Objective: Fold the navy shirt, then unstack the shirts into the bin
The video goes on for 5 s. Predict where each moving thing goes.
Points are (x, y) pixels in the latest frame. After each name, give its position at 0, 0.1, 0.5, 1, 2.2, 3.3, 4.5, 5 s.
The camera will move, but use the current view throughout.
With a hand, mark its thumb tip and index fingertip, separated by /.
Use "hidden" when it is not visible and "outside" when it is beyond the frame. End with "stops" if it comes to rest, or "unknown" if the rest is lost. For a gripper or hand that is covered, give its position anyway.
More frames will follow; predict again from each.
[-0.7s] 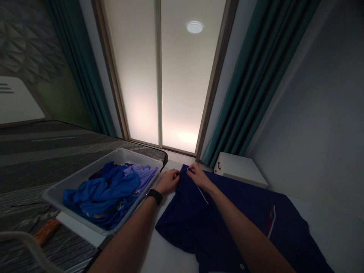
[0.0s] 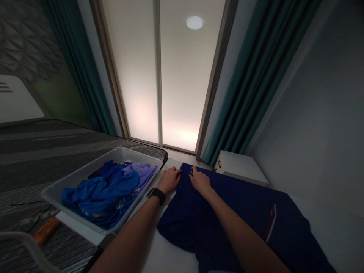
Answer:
navy polo shirt: (242, 222) (243, 222) (242, 223) (243, 224) (245, 230) (245, 231) (248, 231) (246, 228)
left hand: (180, 175)/(182, 173) (180, 175)/(182, 172) (179, 173)/(180, 172) (178, 173)/(178, 174) (185, 181)/(186, 181) (165, 228)/(180, 214) (183, 179)/(184, 173) (182, 173)/(182, 174)
right hand: (190, 175)/(192, 170) (192, 174)/(192, 169) (194, 172)/(192, 169) (186, 184)/(187, 173) (199, 199)/(197, 185) (211, 192)/(206, 187) (184, 232)/(174, 228) (176, 245)/(164, 235)

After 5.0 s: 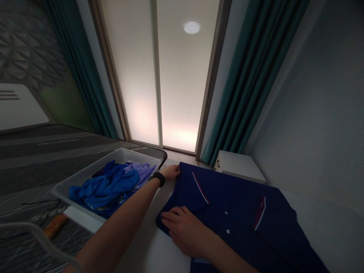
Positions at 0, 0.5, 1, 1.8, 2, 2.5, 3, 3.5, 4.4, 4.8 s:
left hand: (179, 172)/(179, 173) (179, 172)/(179, 169) (180, 194)/(183, 182) (181, 199)/(183, 185) (176, 190)/(180, 179) (174, 192)/(180, 182) (184, 197)/(186, 185) (184, 196)/(186, 185) (183, 196)/(184, 183) (183, 192)/(185, 180)
right hand: (171, 234)/(160, 225) (174, 235)/(162, 224) (203, 195)/(208, 197) (208, 198)/(200, 188) (205, 195)/(198, 185) (192, 207)/(188, 193) (196, 198)/(191, 190) (196, 173)/(193, 171) (183, 187)/(184, 177) (187, 193)/(189, 181)

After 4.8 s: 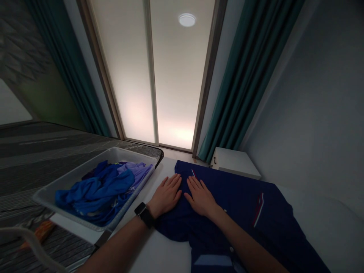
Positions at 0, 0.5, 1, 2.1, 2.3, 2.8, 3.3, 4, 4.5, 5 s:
navy polo shirt: (234, 216) (233, 216) (233, 216) (234, 217) (233, 216) (234, 217) (235, 218) (237, 223) (238, 227) (236, 223)
left hand: (181, 192)/(183, 179) (181, 186)/(183, 175) (188, 192)/(189, 179) (191, 194)/(192, 181) (200, 208)/(202, 190) (194, 218)/(197, 199) (159, 223)/(167, 216) (153, 220)/(155, 223) (149, 225)/(155, 227) (149, 226)/(155, 229)
right hand: (185, 193)/(187, 179) (187, 197)/(186, 183) (197, 191)/(193, 183) (200, 187)/(197, 178) (200, 187)/(197, 178) (200, 187)/(197, 178) (200, 187)/(197, 178) (186, 241)/(179, 214) (186, 258)/(173, 244) (173, 191)/(171, 180)

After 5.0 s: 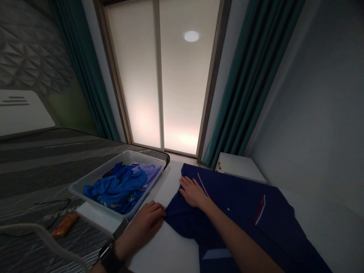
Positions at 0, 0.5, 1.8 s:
left hand: (161, 218)/(166, 220) (161, 218)/(167, 221) (187, 196)/(188, 184)
right hand: (180, 190)/(179, 180) (175, 192)/(178, 179) (188, 183)/(189, 175)

